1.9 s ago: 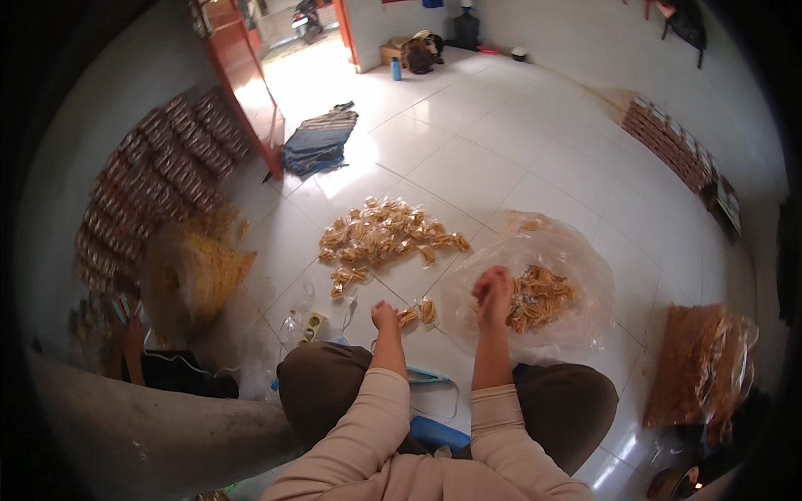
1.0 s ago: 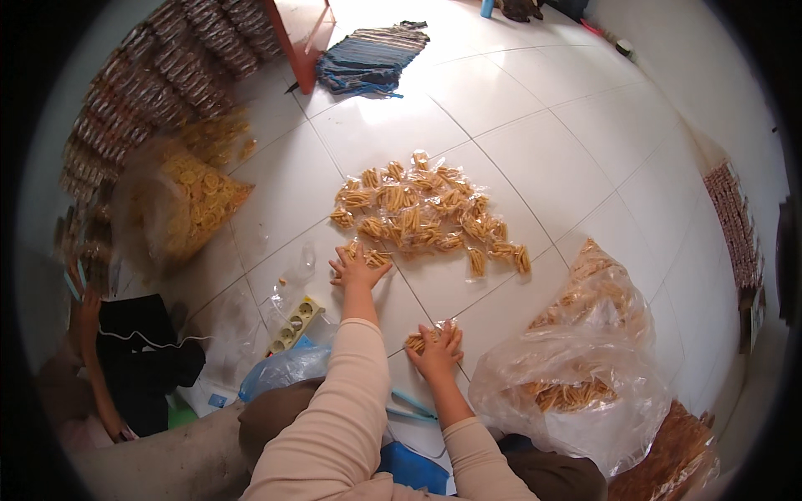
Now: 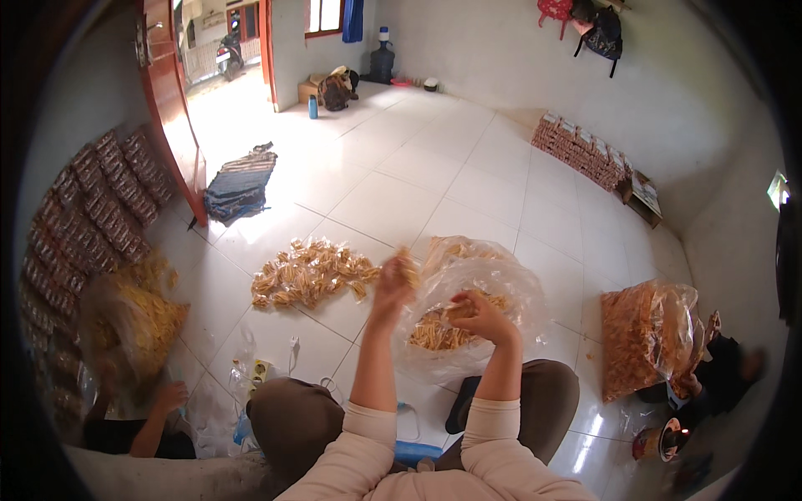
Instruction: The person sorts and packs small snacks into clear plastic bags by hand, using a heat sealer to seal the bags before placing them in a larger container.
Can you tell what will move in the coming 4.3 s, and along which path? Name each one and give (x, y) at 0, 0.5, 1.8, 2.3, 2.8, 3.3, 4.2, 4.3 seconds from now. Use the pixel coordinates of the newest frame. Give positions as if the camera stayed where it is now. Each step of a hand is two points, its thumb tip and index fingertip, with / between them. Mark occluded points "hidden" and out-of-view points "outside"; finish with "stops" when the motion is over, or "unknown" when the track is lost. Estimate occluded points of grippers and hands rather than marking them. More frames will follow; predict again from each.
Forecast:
bunch of snack stick packets: (370, 280) (370, 280) (358, 287) (351, 290) (374, 281) (493, 278) hidden hidden
bunch of snack stick packets: hidden hidden (311, 277) (313, 281) (315, 242) (465, 290) hidden hidden
left hand: (416, 280)/(408, 255) (428, 294)/(430, 280) (336, 295)/(327, 270) (330, 298)/(329, 283) (322, 255)/(315, 249) (459, 313)/(463, 286) (337, 253)/(338, 247) (324, 255)/(323, 249)
right hand: (456, 321)/(453, 300) (453, 287)/(463, 269) (360, 300)/(352, 268) (360, 313)/(355, 294) (386, 300)/(366, 279) (482, 300)/(469, 271) (419, 311)/(418, 304) (413, 313)/(411, 305)

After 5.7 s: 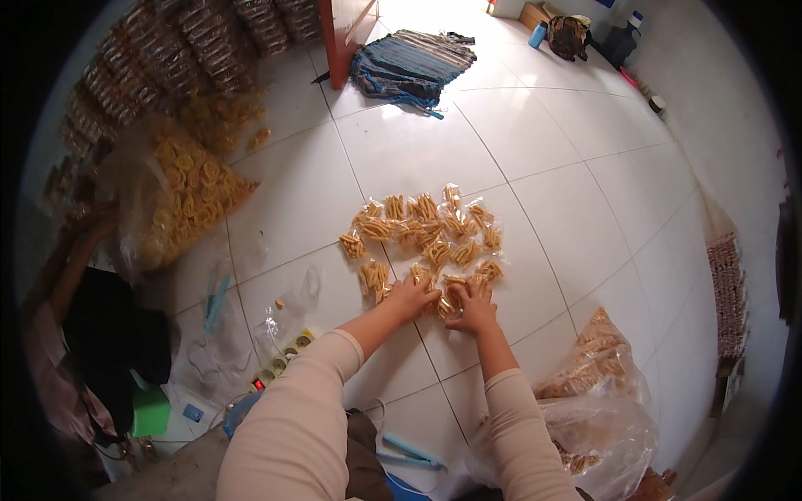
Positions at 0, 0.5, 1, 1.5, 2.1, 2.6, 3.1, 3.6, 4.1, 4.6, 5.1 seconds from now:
large clear plastic bag of snack packets: (586, 420) (586, 420) (586, 420) (586, 420) (586, 420) (586, 420) (586, 420) (586, 420) (586, 420) (586, 420) (562, 421)
bunch of snack stick packets: (459, 294) (470, 333) outside (600, 486) hidden hidden hidden hidden hidden hidden hidden
bunch of snack stick packets: (421, 278) (443, 297) (579, 397) (569, 459) hidden hidden hidden hidden hidden hidden hidden
bunch of snack stick packets: hidden hidden hidden (479, 348) (479, 348) (467, 338) (457, 334) (449, 343) (447, 346) (546, 473) (587, 420)
bunch of snack stick packets: hidden hidden (417, 340) (417, 340) (417, 340) (416, 335) (431, 333) (430, 304) (420, 330) (543, 458) outside
left hand: (419, 309)/(438, 291) (440, 308)/(448, 294) (568, 423)/(601, 401) (561, 459)/(577, 449) (393, 335)/(413, 282) (400, 350)/(436, 340) (417, 341)/(437, 324) (423, 321)/(437, 294) (414, 337)/(431, 312) (503, 411)/(538, 360) (574, 482)/(606, 450)
right hand: (451, 326)/(456, 287) (455, 339)/(460, 323) outside/(543, 491) (592, 490)/(606, 464) (464, 435)/(471, 402) (444, 368)/(472, 321) (450, 356)/(466, 330) (444, 357)/(460, 337) (439, 364)/(461, 340) (543, 488)/(552, 467) (584, 434)/(594, 413)

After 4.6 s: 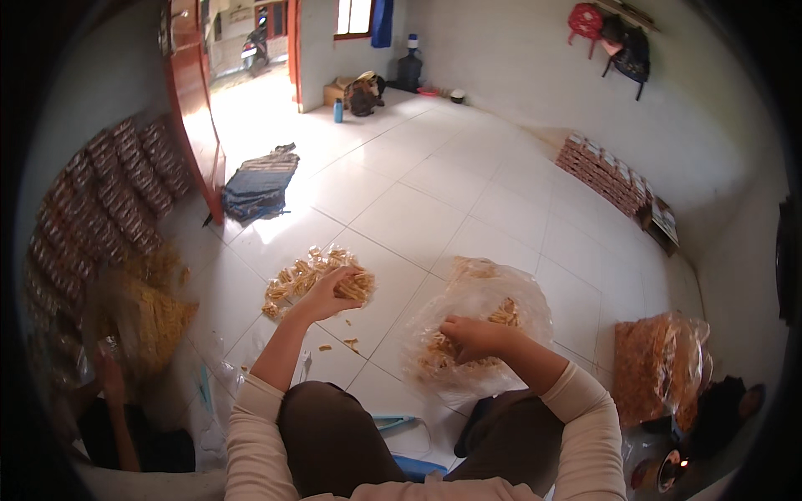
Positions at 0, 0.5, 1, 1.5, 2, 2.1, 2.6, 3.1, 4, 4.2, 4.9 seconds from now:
bunch of snack stick packets: (441, 342) (489, 319) hidden hidden hidden hidden hidden hidden hidden hidden hidden
bunch of snack stick packets: (355, 287) (482, 321) (501, 334) hidden hidden hidden hidden hidden hidden hidden hidden
bunch of snack stick packets: hidden hidden hidden hidden hidden hidden (285, 312) (285, 312) (284, 301) (292, 304) (320, 301)
bunch of snack stick packets: hidden hidden hidden hidden hidden hidden (318, 282) (318, 282) (303, 290) (305, 300) (351, 288)
left hand: (359, 308)/(359, 275) (473, 337)/(472, 303) (494, 345)/(489, 316) (485, 344)/(483, 334) (335, 252)/(329, 237) (313, 254)/(303, 238) (275, 323)/(256, 316) (298, 330)/(277, 298) (301, 327)/(294, 304) (301, 329)/(294, 304) (329, 315)/(318, 296)
right hand: (457, 357)/(446, 339) (497, 329)/(492, 313) (516, 294)/(517, 263) (485, 308)/(487, 306) (405, 342)/(407, 335) (385, 341)/(388, 333) (369, 337)/(362, 324) (336, 311)/(331, 279) (308, 312)/(305, 293) (313, 322)/(306, 305) (359, 309)/(350, 297)

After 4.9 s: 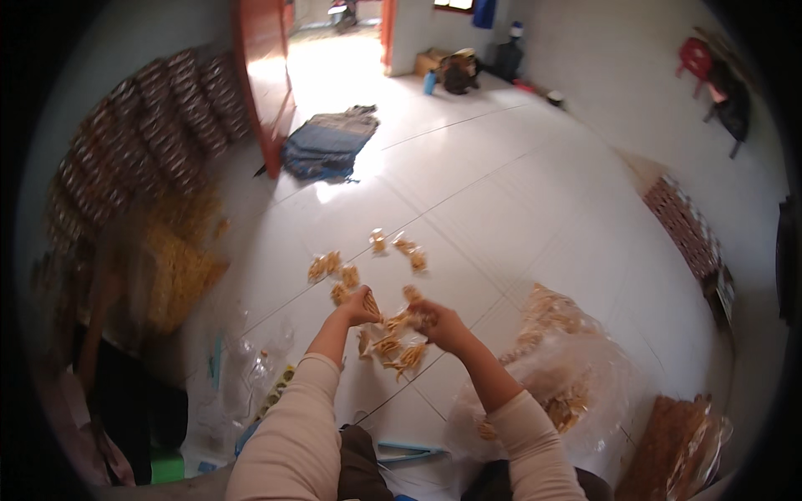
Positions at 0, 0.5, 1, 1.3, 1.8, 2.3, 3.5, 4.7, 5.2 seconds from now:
large clear plastic bag of snack packets: (558, 382) (547, 391) (539, 382) (550, 371) (550, 371) (550, 371) (550, 371) (550, 371) (544, 383)
bunch of snack stick packets: (370, 304) (572, 412) hidden hidden hidden hidden hidden hidden hidden
bunch of snack stick packets: (416, 307) (581, 389) hidden hidden hidden hidden hidden hidden hidden
bunch of snack stick packets: (392, 344) (392, 344) (392, 344) (392, 344) (392, 344) (385, 328) (355, 290) (398, 319) (567, 430)
bunch of snack stick packets: (411, 253) (411, 253) (411, 253) (411, 253) (411, 253) (411, 253) (403, 256) (481, 399) hidden
left hand: (377, 320)/(368, 294) (547, 425)/(578, 383) (504, 389)/(538, 368) (439, 300)/(458, 259) (354, 344)/(363, 313) (389, 353)/(395, 318) (370, 314)/(363, 295) (412, 319)/(412, 311) (561, 431)/(558, 410)
right hand: (418, 332)/(411, 314) (568, 409)/(561, 386) (547, 416)/(551, 384) (499, 450)/(489, 419) (422, 388)/(418, 354) (406, 355)/(399, 314) (402, 267)/(412, 251) (491, 416)/(476, 402) (588, 362)/(593, 355)

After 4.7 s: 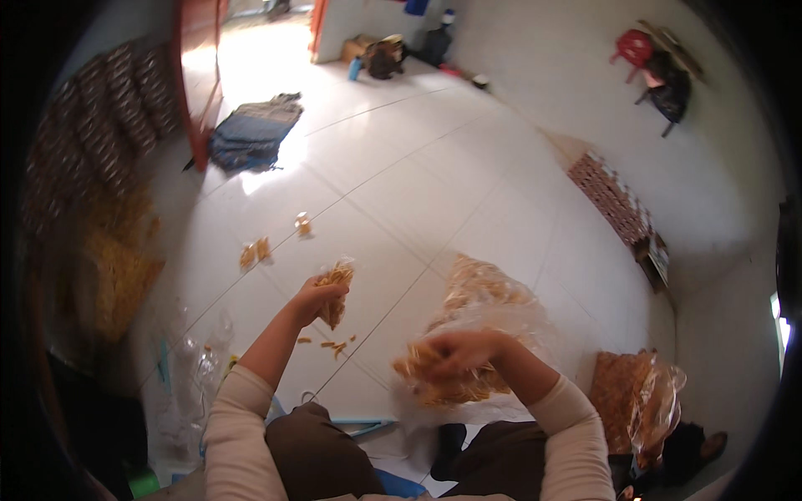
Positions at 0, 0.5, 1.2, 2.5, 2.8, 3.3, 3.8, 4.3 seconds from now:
bunch of snack stick packets: (333, 291) (499, 379) hidden hidden hidden hidden hidden hidden
bunch of snack stick packets: (256, 253) (256, 253) (256, 253) (259, 249) (265, 249) (312, 231) (320, 261) (314, 330)
small snack stick packet: (303, 225) (303, 225) (303, 225) (303, 225) (303, 225) (303, 225) (320, 250) (316, 320)
left hand: (347, 292)/(346, 285) (503, 386)/(498, 369) (421, 367)/(412, 363) (277, 265)/(259, 242) (279, 262)/(258, 248) (310, 245)/(302, 233) (315, 279)/(319, 266) (307, 346)/(308, 336)
right hand: (432, 376)/(416, 365) (521, 324)/(526, 318) (469, 361)/(468, 356) (337, 357)/(341, 317) (330, 346)/(332, 325) (331, 346)/(334, 342) (341, 346)/(341, 346) (345, 361)/(340, 354)

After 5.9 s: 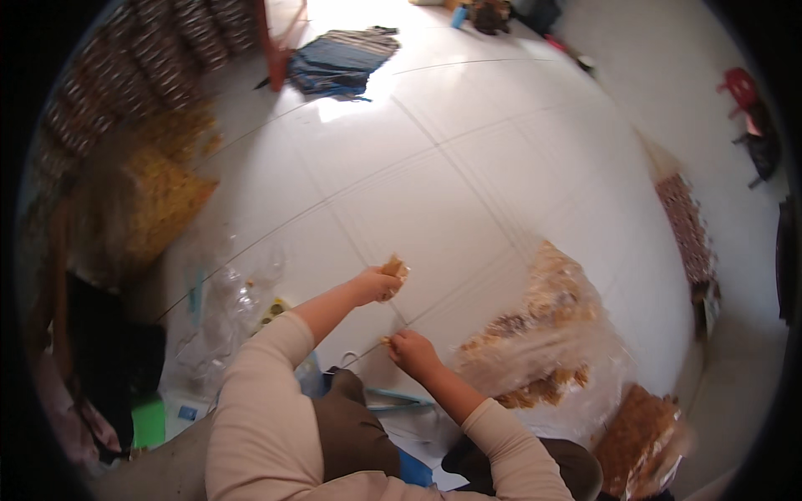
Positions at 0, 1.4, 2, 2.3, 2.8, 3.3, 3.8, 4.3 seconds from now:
large clear plastic bag of snack packets: (545, 344) (546, 367) (581, 388) (581, 388) (561, 378) (579, 379) (625, 383) (619, 310)
left hand: (402, 283)/(401, 281) (469, 323)/(458, 318) (387, 323)/(385, 317) (468, 307)/(466, 295) (491, 402)/(480, 372) (519, 336)/(506, 353) (638, 272)/(620, 288) (588, 213)/(581, 260)
right hand: (394, 349)/(398, 348) (564, 369)/(562, 360) (616, 392)/(622, 371) (635, 376)/(644, 362) (586, 391)/(600, 378) (641, 360)/(626, 367) (674, 360)/(657, 367) (707, 256)/(697, 272)

